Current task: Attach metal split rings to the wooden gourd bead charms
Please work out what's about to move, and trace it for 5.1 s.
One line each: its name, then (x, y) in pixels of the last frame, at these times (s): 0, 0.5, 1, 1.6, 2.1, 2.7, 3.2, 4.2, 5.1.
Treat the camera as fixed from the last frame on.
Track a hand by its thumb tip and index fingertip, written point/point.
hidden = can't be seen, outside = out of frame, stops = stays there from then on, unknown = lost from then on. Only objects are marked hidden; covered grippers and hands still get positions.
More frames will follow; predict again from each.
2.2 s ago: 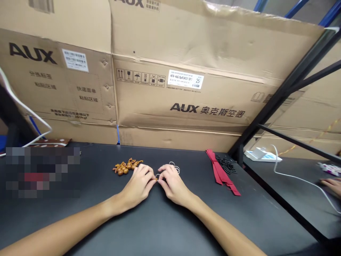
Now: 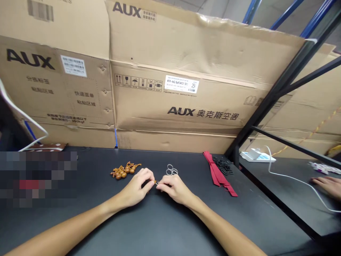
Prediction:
wooden gourd bead charm: (153, 183) (145, 188) (153, 183) (154, 183) (150, 180) (140, 174) (132, 168) stops
metal split ring: (157, 183) (153, 182) (157, 183) (157, 183) (163, 173) hidden hidden (167, 166) (167, 166)
left hand: (155, 181)/(153, 187) (154, 179)/(149, 187) (154, 181)/(153, 187) (154, 181)/(153, 187) (149, 181)/(148, 185) (143, 175)/(147, 168) (149, 193)/(154, 175) (144, 207)/(151, 181) unknown
right hand: (157, 185)/(158, 192) (156, 187)/(152, 186) (157, 185)/(157, 191) (157, 186)/(157, 189) (163, 176)/(163, 179) (163, 172)/(159, 165) (158, 185)/(158, 168) (155, 200)/(154, 175) unknown

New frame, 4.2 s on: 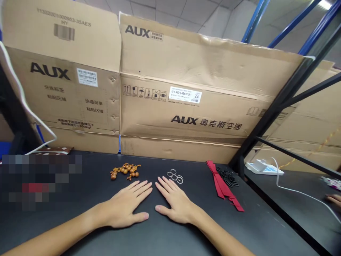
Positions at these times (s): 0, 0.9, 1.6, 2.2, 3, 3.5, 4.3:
wooden gourd bead charm: (135, 174) (135, 174) (135, 174) (138, 177) (144, 180) (142, 184) (144, 190)
metal split ring: (170, 174) (170, 174) (170, 174) (170, 174) (163, 181) (158, 186) (158, 193)

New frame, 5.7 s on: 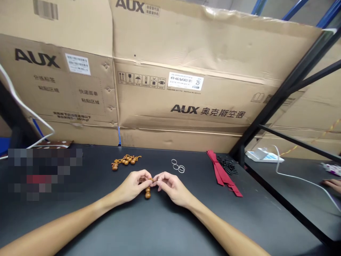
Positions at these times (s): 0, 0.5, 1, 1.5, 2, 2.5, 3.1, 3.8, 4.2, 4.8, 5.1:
wooden gourd bead charm: (148, 193) (145, 194) (145, 195) (145, 196) (145, 195) (144, 195) (143, 198) (142, 197) stops
left hand: (153, 180)/(151, 184) (152, 183)/(152, 186) (153, 183)/(153, 188) (153, 185)/(153, 189) (153, 183)/(152, 187) (153, 181)/(151, 187) (155, 184)/(151, 191) (153, 188)/(154, 193) (154, 183)/(151, 190) stops
right hand: (158, 182)/(159, 187) (157, 185)/(156, 192) (156, 188)/(153, 193) (155, 185)/(155, 190) (157, 185)/(154, 191) (155, 188)/(152, 189) (154, 190)/(152, 193) (155, 190)/(155, 195) (155, 193)/(154, 194) stops

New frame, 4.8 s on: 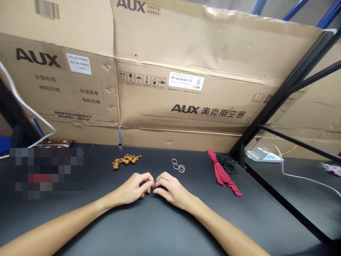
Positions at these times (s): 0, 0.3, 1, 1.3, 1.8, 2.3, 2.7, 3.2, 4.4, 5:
wooden gourd bead charm: (143, 195) (142, 194) (145, 186) (145, 178) (149, 161) stops
metal split ring: (154, 184) (153, 185) (155, 183) (157, 177) (163, 168) (158, 163) stops
left hand: (154, 182)/(151, 190) (153, 181)/(150, 188) (153, 180)/(151, 187) (152, 179)/(151, 178) (146, 173)/(146, 173) (149, 185)/(152, 172) (147, 190)/(150, 171) (148, 197)/(154, 174) (148, 194)/(152, 174) (143, 176)/(139, 165)
right hand: (155, 190)/(155, 191) (155, 192)/(154, 191) (156, 187)/(158, 190) (157, 181)/(159, 183) (164, 171)/(163, 167) (159, 185)/(158, 173) (158, 191)/(156, 171) (158, 195)/(155, 172) (157, 196)/(154, 174) unknown

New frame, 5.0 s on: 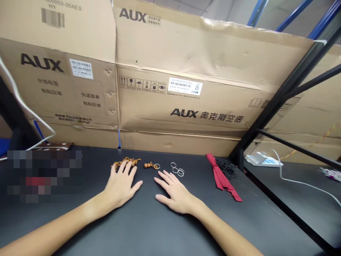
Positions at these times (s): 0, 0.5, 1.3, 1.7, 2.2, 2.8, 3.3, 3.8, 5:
wooden gourd bead charm: (115, 166) (119, 168) (146, 184) (146, 187) (146, 185) (146, 185) (145, 182) (145, 185) (145, 194)
metal split ring: (175, 170) (175, 170) hidden hidden (164, 181) (164, 183) (157, 187) (156, 187) (153, 186)
left hand: (141, 180)/(138, 168) (145, 190)/(137, 171) (144, 188)/(151, 184) (147, 185)/(146, 190) (146, 183)/(144, 188) (146, 183)/(144, 189) (145, 179)/(146, 183) (148, 181)/(148, 186) (151, 186)/(148, 190)

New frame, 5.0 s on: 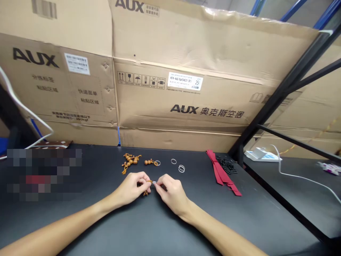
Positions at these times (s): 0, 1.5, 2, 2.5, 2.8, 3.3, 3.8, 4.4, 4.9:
wooden gourd bead charm: (146, 191) (147, 190) (150, 187) (151, 192) (150, 190) (148, 190) (153, 189) (153, 192) (153, 193)

